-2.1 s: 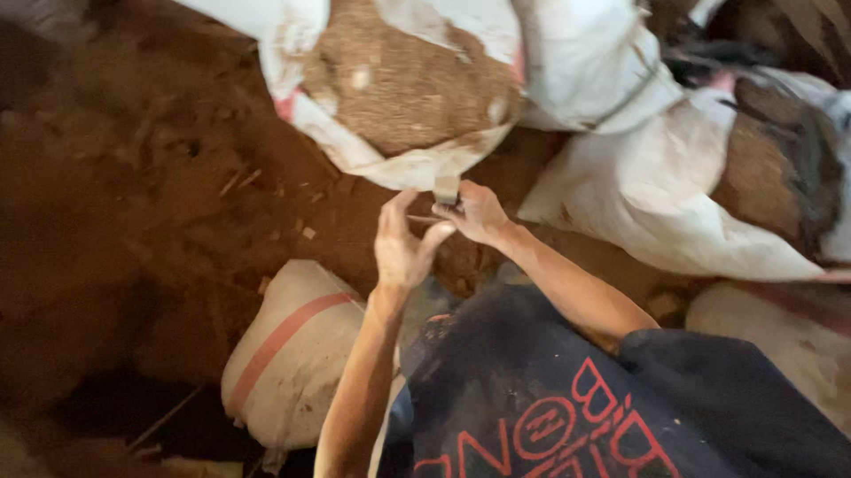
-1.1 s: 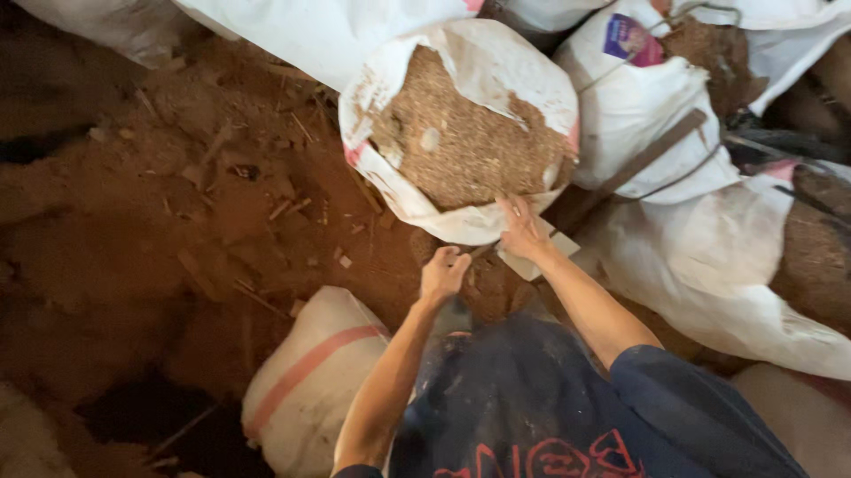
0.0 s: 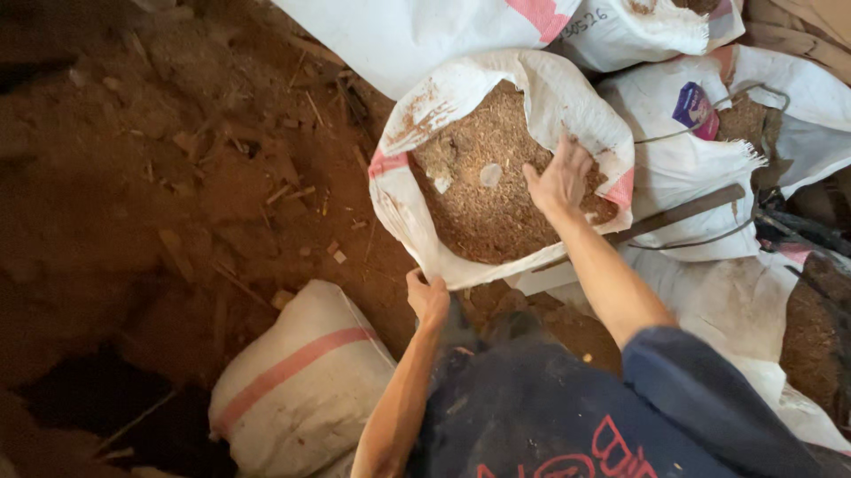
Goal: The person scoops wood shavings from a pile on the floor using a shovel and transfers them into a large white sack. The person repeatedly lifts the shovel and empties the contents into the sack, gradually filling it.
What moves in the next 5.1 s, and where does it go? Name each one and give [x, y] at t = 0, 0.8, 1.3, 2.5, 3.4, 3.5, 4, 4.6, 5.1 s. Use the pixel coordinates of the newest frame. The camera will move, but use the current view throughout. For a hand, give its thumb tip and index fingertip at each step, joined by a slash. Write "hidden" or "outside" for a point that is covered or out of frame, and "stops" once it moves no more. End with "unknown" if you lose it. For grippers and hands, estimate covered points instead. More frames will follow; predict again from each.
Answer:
open white red-striped sack of wood shavings: [500, 170] [573, 236] [584, 290] [546, 333] [605, 318] [585, 289] [697, 385] outside outside
left hand: [434, 275]/[424, 270] [421, 245]/[396, 234] [373, 233]/[378, 238] [372, 298]/[384, 316] [502, 307]/[457, 271] [538, 295]/[504, 245] [421, 174]/[407, 168] [432, 315]/[433, 337] [325, 425]/[331, 450]
right hand: [527, 173]/[563, 139] [629, 247]/[656, 253] [664, 238]/[665, 241] [647, 260]/[642, 268] [613, 323]/[679, 322] [608, 337]/[680, 353] [677, 361]/[665, 353] [676, 395]/[664, 390] [785, 279]/[778, 289]

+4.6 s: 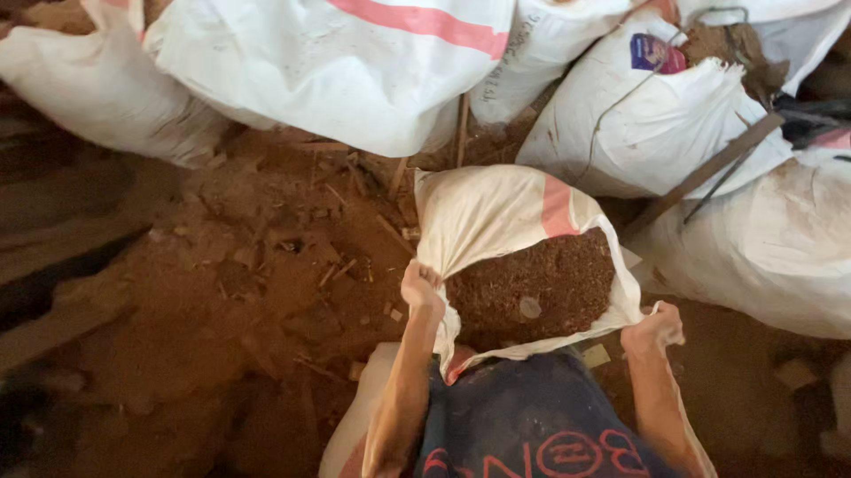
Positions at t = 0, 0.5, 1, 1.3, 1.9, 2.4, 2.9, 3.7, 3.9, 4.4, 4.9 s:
open white red-striped sack of wood shavings: [525, 268] [503, 270] [473, 216] [465, 206] [482, 212] [517, 227] [485, 231] [418, 221] [417, 247] [454, 240] [461, 243]
small clear plastic cup: [529, 307] [529, 307] [529, 307] [529, 307] [529, 307] [527, 214] hidden hidden hidden hidden hidden
left hand: [414, 260]/[417, 278] [311, 331]/[316, 347] [339, 260]/[354, 264] [334, 264]/[335, 257] [353, 281]/[340, 276] [502, 284]/[497, 272] [501, 308]/[491, 296] [417, 324]/[400, 322] [384, 328]/[351, 329] [324, 262]/[324, 263] [340, 298]/[311, 295]
right hand: [662, 302]/[651, 300] [712, 151]/[708, 162] [592, 169]/[593, 178] [616, 147]/[628, 147] [562, 289]/[572, 287] [522, 222]/[531, 215] [717, 135]/[712, 140] [548, 191]/[540, 198] [535, 206]/[533, 210] [585, 216]/[590, 211] [649, 233]/[650, 224]

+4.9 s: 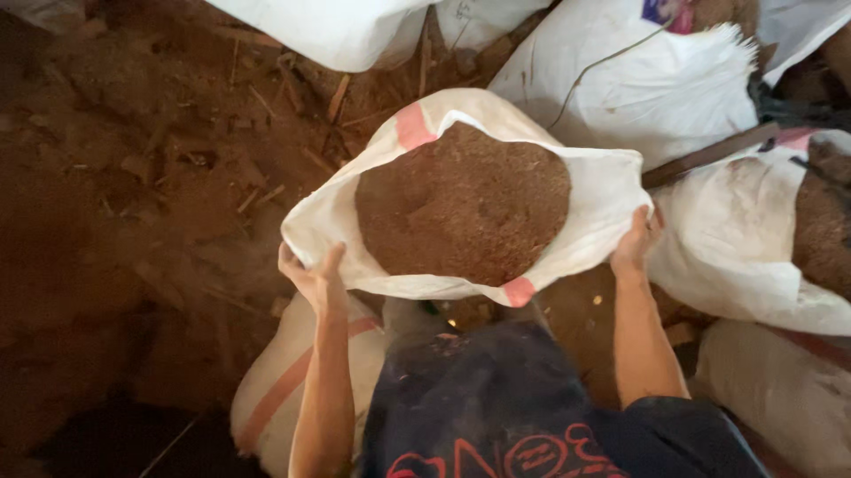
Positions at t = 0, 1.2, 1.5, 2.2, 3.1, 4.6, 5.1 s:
open white red-striped sack of wood shavings: [465, 199] [461, 224] [476, 240] [460, 226] [427, 181] [456, 244] [432, 179]
left hand: [333, 246]/[295, 241] [305, 298]/[320, 306] [173, 400]/[214, 427] [316, 285]/[336, 284] [267, 253]/[290, 261] [273, 305]/[278, 332] [282, 225]/[299, 227]
right hand: [642, 207]/[641, 199] [666, 273]/[669, 280] [711, 252]/[708, 265] [578, 261]/[580, 280] [568, 198]/[566, 212] [642, 328]/[653, 316] [555, 217]/[558, 237]

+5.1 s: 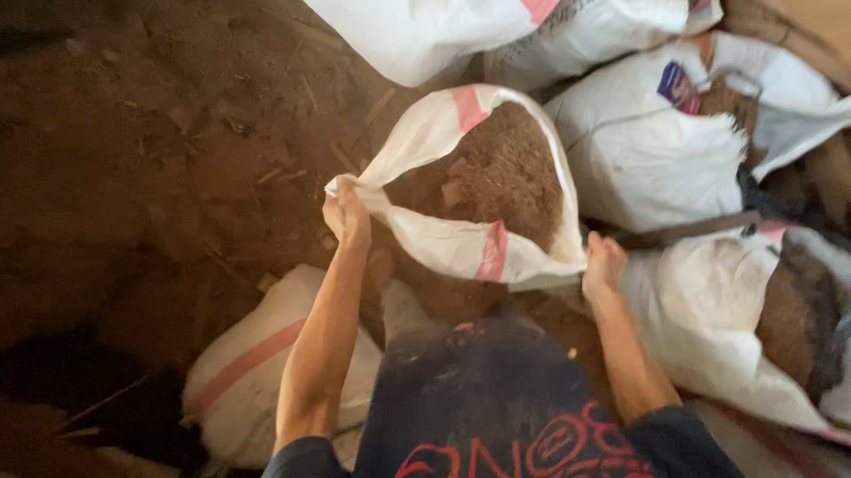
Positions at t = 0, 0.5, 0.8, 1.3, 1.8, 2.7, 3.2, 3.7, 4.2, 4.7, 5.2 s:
wooden shovel with flat square blade: [652, 238] [652, 238] [652, 238] [652, 238] [652, 238] [652, 238] [567, 259] [499, 395] [353, 418] [211, 404] [116, 332]
open white red-striped sack of wood shavings: [476, 189] [464, 187] [463, 183] [484, 197] [519, 239] [404, 186] [346, 232] stops
left hand: [344, 188]/[357, 195] [368, 207]/[337, 185] [331, 211]/[302, 186] [415, 240]/[426, 213] [484, 289]/[468, 277] [492, 290]/[490, 276] [459, 387]/[454, 377] [418, 411]/[409, 401] [385, 362]/[392, 368] [317, 359]/[320, 355] [224, 312]/[226, 306]
right hand: [592, 240]/[592, 259] [577, 238]/[600, 226] [593, 165]/[597, 168] [499, 258]/[503, 232] [500, 210]/[500, 202] [683, 228]/[704, 222] [640, 188]/[670, 170] [538, 382]/[548, 385] [434, 420]/[410, 392] [326, 458]/[334, 435] [225, 355]/[220, 337]

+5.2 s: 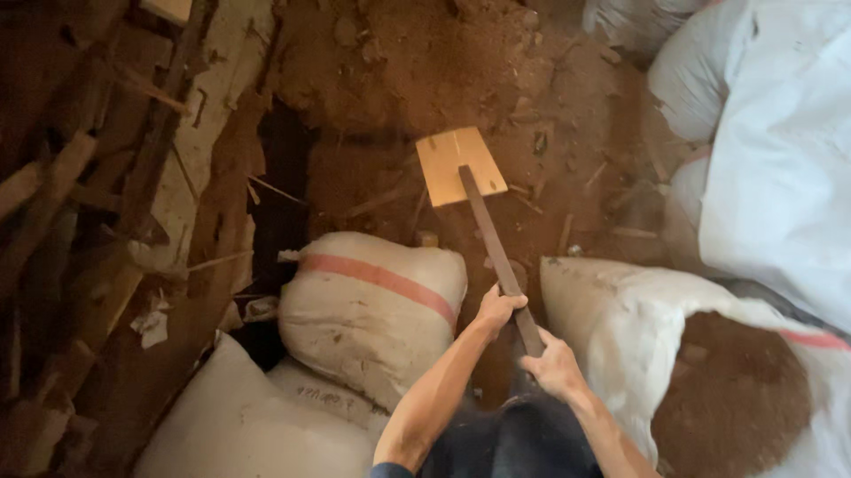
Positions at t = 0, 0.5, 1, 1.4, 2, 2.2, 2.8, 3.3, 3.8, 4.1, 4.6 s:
wooden shovel with flat square blade: [492, 242] [465, 144] [455, 159] [445, 157] [456, 158] [450, 164] [453, 173] [451, 175] [457, 192] [495, 229] [599, 342]
left hand: [523, 300]/[518, 290] [492, 247]/[479, 248] [474, 238]/[463, 240] [465, 249]/[453, 253] [460, 231]/[457, 238] [459, 227]/[455, 234] [464, 211]/[448, 216] [464, 221]/[452, 223] [478, 241]/[469, 251] [504, 253]/[482, 260] [558, 318]/[551, 316]
right hand: [524, 362]/[524, 332] [486, 264]/[493, 244] [469, 246]/[475, 234] [465, 260]/[470, 258] [464, 255]/[468, 254] [465, 253]/[467, 254] [455, 272]/[461, 274] [459, 285]/[472, 280] [481, 307]/[493, 296] [509, 355]/[518, 348] [581, 475]/[588, 465]

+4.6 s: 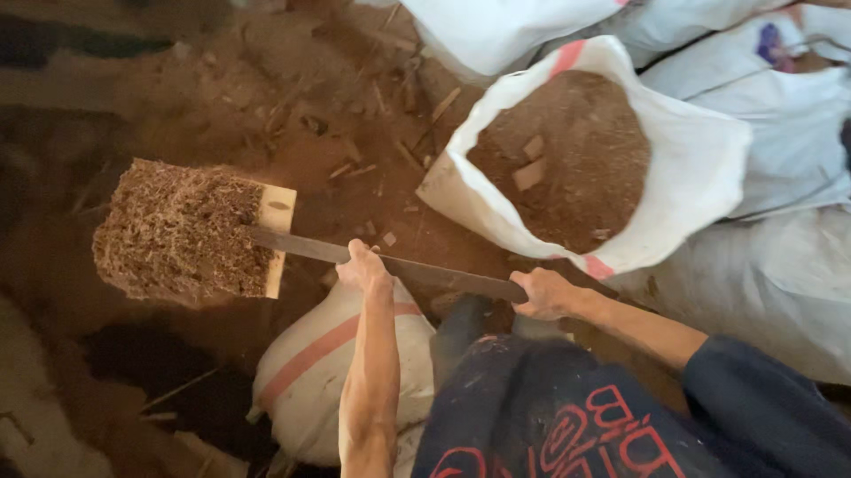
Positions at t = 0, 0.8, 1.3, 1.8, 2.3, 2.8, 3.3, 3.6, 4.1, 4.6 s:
wooden shovel with flat square blade: [326, 252] [557, 77] [689, 121] [687, 97] [793, 34] outside [363, 190] [333, 188] [397, 169] [399, 166]
open white red-striped sack of wood shavings: [585, 162] [585, 162] [540, 52] [532, 47] [507, 52] [537, 55] [515, 109] stops
left hand: [357, 241]/[357, 245] [614, 105]/[569, 115] [517, 113]/[481, 91] [500, 113]/[464, 100] [483, 120]/[449, 103] [515, 118]/[506, 114] [389, 177]/[399, 180] [374, 190]/[377, 197] [434, 232]/[428, 230] [428, 215]/[421, 216]
right hand: [518, 307]/[517, 292] [637, 156]/[640, 136] [755, 216]/[770, 192] [737, 133]/[741, 117] outside [708, 98]/[715, 40] [448, 237]/[441, 215] [417, 250]/[420, 249] [425, 239]/[431, 228] [423, 226]/[428, 223]

